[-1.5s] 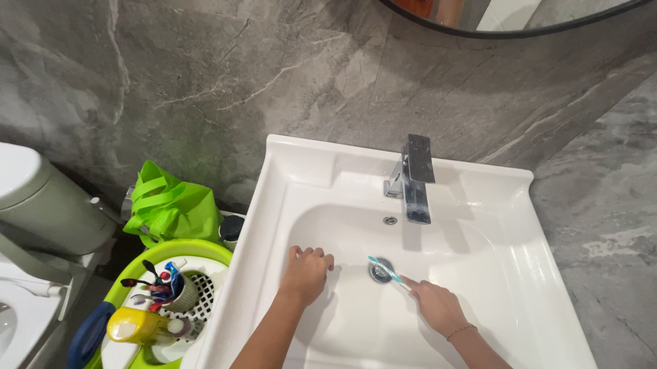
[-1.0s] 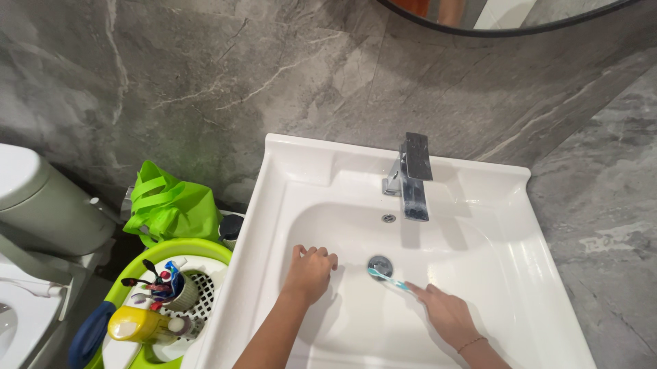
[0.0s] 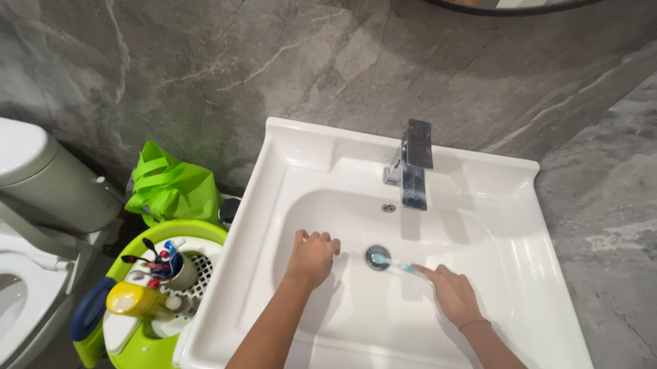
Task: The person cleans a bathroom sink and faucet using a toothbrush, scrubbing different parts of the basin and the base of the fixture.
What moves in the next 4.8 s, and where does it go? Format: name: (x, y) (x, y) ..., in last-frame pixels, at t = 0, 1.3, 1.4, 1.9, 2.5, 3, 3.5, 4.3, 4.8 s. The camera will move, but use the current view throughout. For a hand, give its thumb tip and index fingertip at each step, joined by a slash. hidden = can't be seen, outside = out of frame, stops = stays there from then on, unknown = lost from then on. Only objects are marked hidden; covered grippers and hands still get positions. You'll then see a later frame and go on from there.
teal and white toothbrush: (406, 268) (416, 284) (414, 291) (393, 280) (413, 244) (420, 214) (417, 208) (425, 208) (427, 271)
left hand: (324, 259)/(334, 255) (312, 260)/(320, 255) (309, 267)/(317, 259) (321, 285)/(328, 277) (324, 276)/(330, 270) (328, 263)/(335, 256) (326, 257)/(331, 248) (325, 259)/(330, 249) (327, 275)/(333, 269)
right hand: (442, 282)/(416, 263) (438, 302)/(424, 286) (434, 305)/(422, 292) (415, 299)/(400, 280) (448, 258)/(424, 240) (458, 224)/(431, 209) (449, 213)/(429, 205) (457, 213)/(436, 205) (465, 274)/(445, 271)

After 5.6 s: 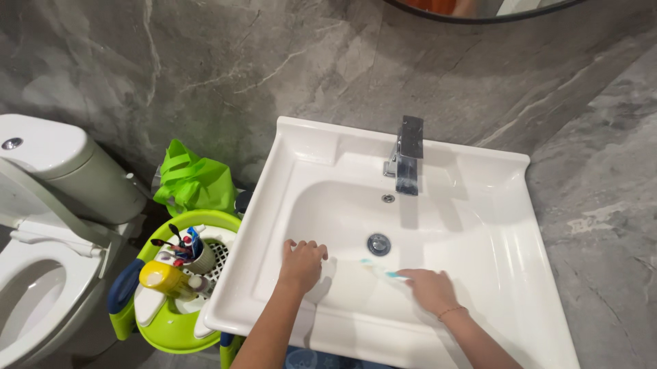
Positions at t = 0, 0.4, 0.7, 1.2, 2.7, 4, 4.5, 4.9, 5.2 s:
teal and white toothbrush: (390, 274) (421, 270) (416, 271) (411, 244) (367, 285) (324, 234) (313, 264) (330, 259) (327, 249)
left hand: (315, 264)/(322, 260) (323, 263)/(331, 259) (334, 257)/(340, 255) (338, 247)/(346, 244) (290, 254)/(299, 250) (253, 222)/(263, 216) (232, 232)/(240, 226) (234, 238)/(241, 233) (241, 236)/(250, 231)
right hand: (406, 283)/(395, 275) (435, 284)/(424, 274) (442, 277)/(432, 267) (430, 253)/(421, 245) (393, 291)/(383, 285) (331, 249)/(330, 237) (332, 274)/(325, 265) (339, 277)/(332, 269) (335, 264)/(330, 255)

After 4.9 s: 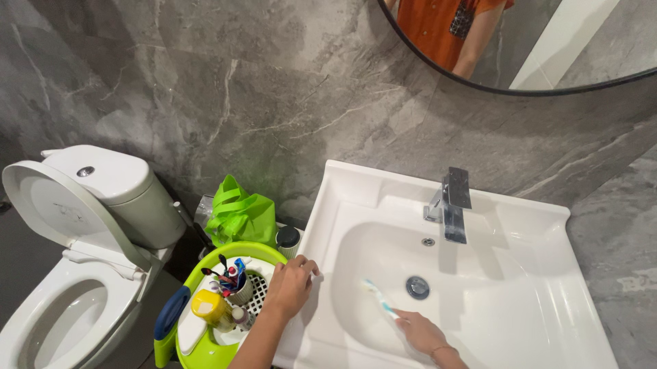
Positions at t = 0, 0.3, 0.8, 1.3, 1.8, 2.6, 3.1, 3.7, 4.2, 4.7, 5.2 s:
teal and white toothbrush: (385, 304) (381, 294) (376, 283) (388, 291) (394, 309) (396, 291) (450, 246) (463, 241) (456, 254) (449, 268) (437, 285)
left hand: (307, 279)/(315, 274) (314, 277)/(322, 273) (327, 264)/(333, 258) (330, 260)/(335, 250) (334, 276)/(340, 267) (331, 276)/(337, 268) (357, 256)/(362, 249) (370, 246)/(376, 240) (381, 262)/(386, 257) (375, 267)/(380, 262) (380, 278)/(385, 274)
right hand: (395, 324)/(385, 315) (391, 310)/(384, 300) (388, 297)/(384, 289) (394, 308)/(391, 300) (400, 324)/(395, 313) (410, 305)/(407, 299) (472, 258)/(465, 249) (485, 246)/(479, 244) (478, 257)/(475, 256) (468, 276)/(463, 273) (459, 290)/(452, 290)

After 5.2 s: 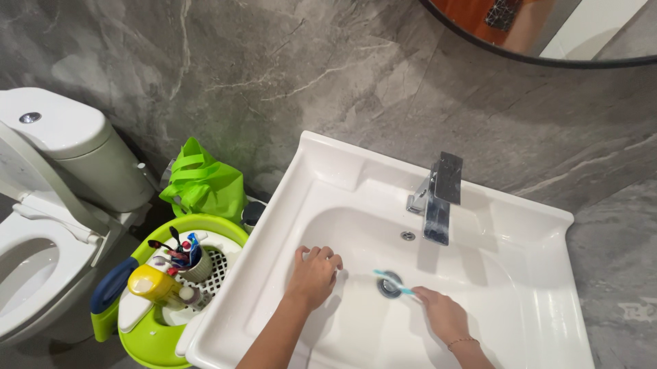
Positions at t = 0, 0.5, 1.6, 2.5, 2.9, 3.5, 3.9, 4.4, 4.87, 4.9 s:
teal and white toothbrush: (401, 288) (394, 292) (408, 319) (424, 293) (420, 294) (413, 298) (416, 311) (324, 306) (254, 340) (251, 339)
left hand: (330, 276)/(337, 271) (327, 280)/(335, 276) (332, 293)/(339, 288) (338, 292)/(343, 286) (339, 290)/(345, 285) (340, 299)/(346, 289) (333, 301)/(341, 295) (230, 311)/(239, 298) outside/(154, 355) outside/(149, 357)
right hand: (425, 297)/(418, 296) (421, 298)/(408, 292) (434, 334)/(423, 321) (446, 311)/(433, 292) (447, 312)/(433, 297) (444, 315)/(427, 301) (444, 322)/(435, 316) (347, 311)/(344, 305) (272, 331)/(269, 328) (270, 331)/(268, 328)

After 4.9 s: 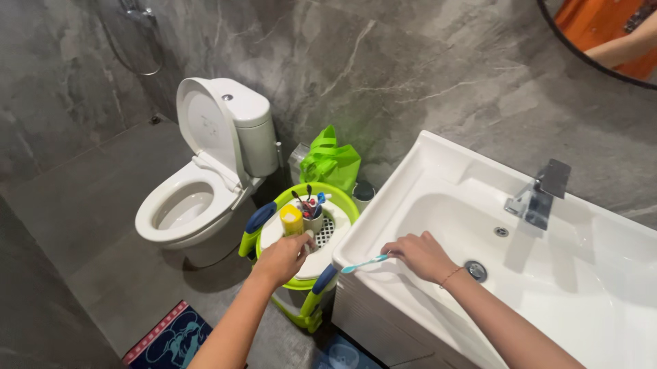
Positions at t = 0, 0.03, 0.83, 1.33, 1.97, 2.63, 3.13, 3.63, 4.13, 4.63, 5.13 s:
teal and white toothbrush: (374, 260) (371, 259) (344, 264) (322, 254) (358, 262) (384, 282) (422, 302) (443, 319) (471, 333) (494, 360) (487, 351)
left hand: (303, 254)/(310, 247) (300, 255)/(307, 247) (270, 267)/(277, 261) (253, 279)/(260, 270) (277, 273)/(283, 268) (307, 272)/(312, 270) (326, 278)/(330, 273) (356, 279)/(360, 276) (386, 276)/(391, 274) (414, 288)/(419, 288) (413, 289)/(419, 289)
right hand: (390, 255)/(385, 256) (388, 255)/(384, 256) (356, 247)/(352, 251) (340, 247)/(345, 252) (387, 252)/(376, 256) (406, 271)/(400, 271) (435, 281)/(427, 287) (464, 308)/(454, 310) (491, 328)/(483, 329) (530, 366)/(508, 360) (517, 351)/(499, 350)

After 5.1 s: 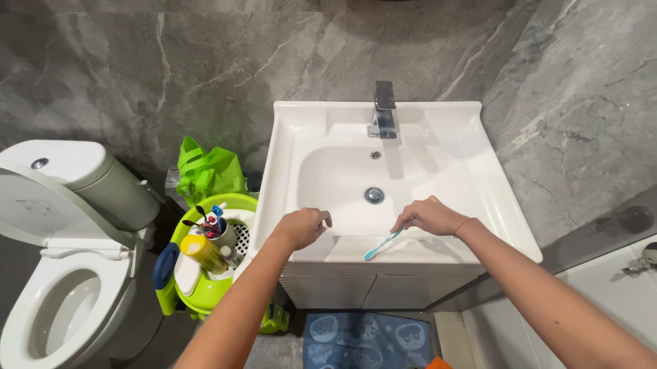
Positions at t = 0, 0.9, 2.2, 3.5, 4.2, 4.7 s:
teal and white toothbrush: (390, 238) (418, 252) (444, 255) (482, 255) (524, 272) (543, 279)
left hand: (321, 227)/(326, 225) (347, 231)/(351, 230) (371, 231)/(369, 232) (393, 239)/(393, 238) (422, 237)/(423, 238) (457, 237)/(456, 238)
right hand: (406, 225)/(397, 232) (442, 246)/(428, 247) (475, 255)/(448, 253) (499, 252)/(489, 251) (549, 285)/(536, 275) (567, 292)/(555, 279)

